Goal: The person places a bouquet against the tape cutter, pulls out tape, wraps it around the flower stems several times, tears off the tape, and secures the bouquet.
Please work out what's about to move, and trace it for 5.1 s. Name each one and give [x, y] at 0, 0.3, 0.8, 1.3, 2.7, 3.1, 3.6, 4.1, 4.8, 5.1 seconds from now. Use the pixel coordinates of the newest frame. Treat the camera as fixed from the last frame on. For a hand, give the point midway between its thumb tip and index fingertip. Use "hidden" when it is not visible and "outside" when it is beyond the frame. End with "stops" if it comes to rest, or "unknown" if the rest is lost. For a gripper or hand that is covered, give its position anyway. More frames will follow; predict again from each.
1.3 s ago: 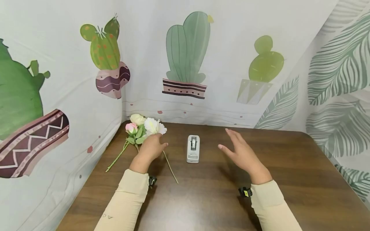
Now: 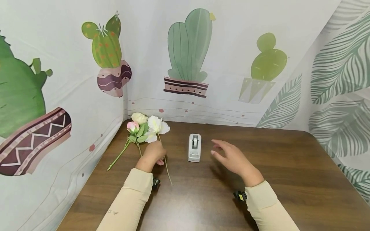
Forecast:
white iris flower: [157, 127] [162, 124] [165, 114] [175, 107] [211, 120] [217, 122] [224, 125] [232, 123] [235, 120] [235, 121]
left hand: [160, 153] [159, 151] [160, 145] [168, 142] [189, 155] [193, 158] [195, 159] [195, 158] [183, 147] [175, 144]
right hand: [207, 146] [207, 146] [205, 147] [201, 148] [197, 145] [199, 143] [202, 142] [209, 139] stops

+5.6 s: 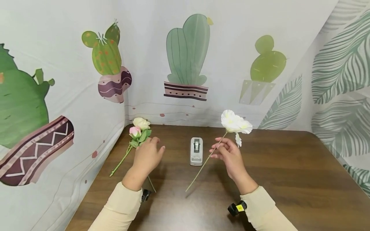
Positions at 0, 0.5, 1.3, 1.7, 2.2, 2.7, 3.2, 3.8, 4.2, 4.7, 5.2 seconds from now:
cream rose with leaves: [141, 123] [141, 123] [141, 123] [140, 124] [137, 124] [140, 122] [141, 116] [143, 112] [148, 109] [163, 103] [178, 104]
left hand: [158, 144] [136, 147] [121, 156] [119, 158] [124, 160] [126, 162] [127, 158] [129, 154] [135, 153] [145, 151] [156, 154]

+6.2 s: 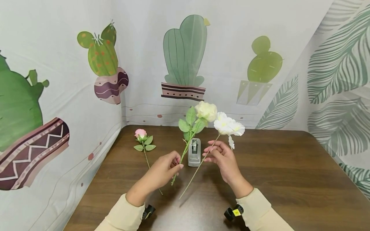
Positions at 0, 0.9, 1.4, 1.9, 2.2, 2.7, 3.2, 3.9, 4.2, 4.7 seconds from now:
white iris flower: [228, 126] [228, 130] [228, 132] [228, 135] [227, 136] [227, 136] [228, 136] stops
cream rose with leaves: [206, 112] [217, 117] [218, 118] [221, 121] [221, 122] [222, 122] [224, 122] stops
left hand: [177, 165] [188, 171] [190, 173] [189, 176] [189, 175] [188, 174] [175, 162] [154, 160] [148, 166] [145, 169]

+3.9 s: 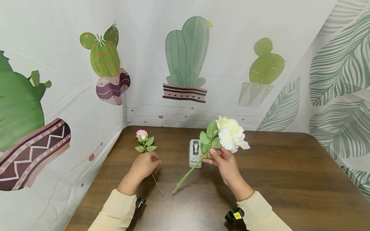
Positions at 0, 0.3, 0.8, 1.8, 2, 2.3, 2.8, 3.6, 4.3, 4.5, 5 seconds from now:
white iris flower: [232, 139] [232, 139] [232, 139] [231, 138] [231, 138] [231, 138] [231, 137] [229, 138] [227, 138] [226, 138] [224, 139]
cream rose with leaves: [227, 124] [227, 124] [227, 123] [226, 123] [227, 123] [226, 123] [225, 123] [224, 123] [223, 124] [221, 124] [219, 126]
pink rose with leaves: [142, 135] [142, 135] [142, 135] [155, 135] [155, 134] [158, 131] [160, 123] [170, 117] [187, 114] [189, 114] [200, 118]
left hand: [155, 161] [149, 167] [146, 170] [141, 171] [142, 171] [143, 169] [147, 164] [156, 161] [169, 163] [171, 163] [178, 167]

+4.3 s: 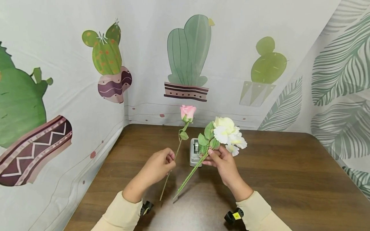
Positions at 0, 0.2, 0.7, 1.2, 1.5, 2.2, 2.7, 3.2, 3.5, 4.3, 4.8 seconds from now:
white iris flower: [228, 137] [227, 137] [225, 138] [224, 139] [226, 139] [227, 140] [232, 145] [229, 144] [225, 143] [210, 134] [188, 119]
cream rose with leaves: [224, 123] [223, 123] [220, 125] [221, 126] [223, 126] [225, 128] [231, 133] [229, 132] [224, 130] [205, 122] [179, 110]
pink rose with leaves: [188, 113] [190, 113] [201, 116] [208, 120] [211, 120] [212, 122] [220, 125] [217, 126] [210, 127] [190, 122] [164, 116]
left hand: [169, 162] [172, 162] [179, 166] [186, 167] [189, 163] [192, 164] [192, 165] [195, 172] [195, 177] [193, 174] [185, 162]
right hand: [204, 149] [203, 150] [200, 152] [199, 152] [200, 151] [201, 151] [200, 153] [200, 155] [197, 158] [192, 158] [183, 171]

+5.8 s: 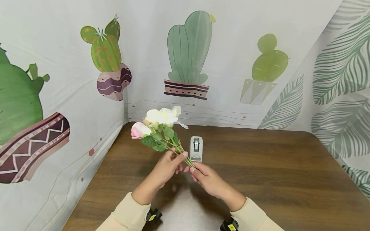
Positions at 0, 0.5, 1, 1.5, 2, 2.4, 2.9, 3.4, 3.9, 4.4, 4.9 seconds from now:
white iris flower: [169, 117] [162, 123] [147, 142] [141, 157] [140, 164] [143, 161] [149, 161] [151, 157] [158, 154] stops
cream rose with leaves: [153, 117] [147, 126] [134, 150] [128, 168] [129, 171] [133, 168] [140, 168] [143, 162] [150, 159] stops
pink rose with leaves: [140, 131] [135, 144] [126, 165] [125, 181] [124, 181] [129, 178] [136, 177] [140, 171] [147, 167] stops
left hand: [182, 157] [187, 167] [179, 172] [179, 174] [180, 173] [181, 168] [185, 168] [186, 162] [190, 161] stops
right hand: [184, 170] [188, 174] [183, 178] [184, 173] [186, 169] [188, 167] [192, 168] [202, 150] [197, 155] [194, 155] [193, 154]

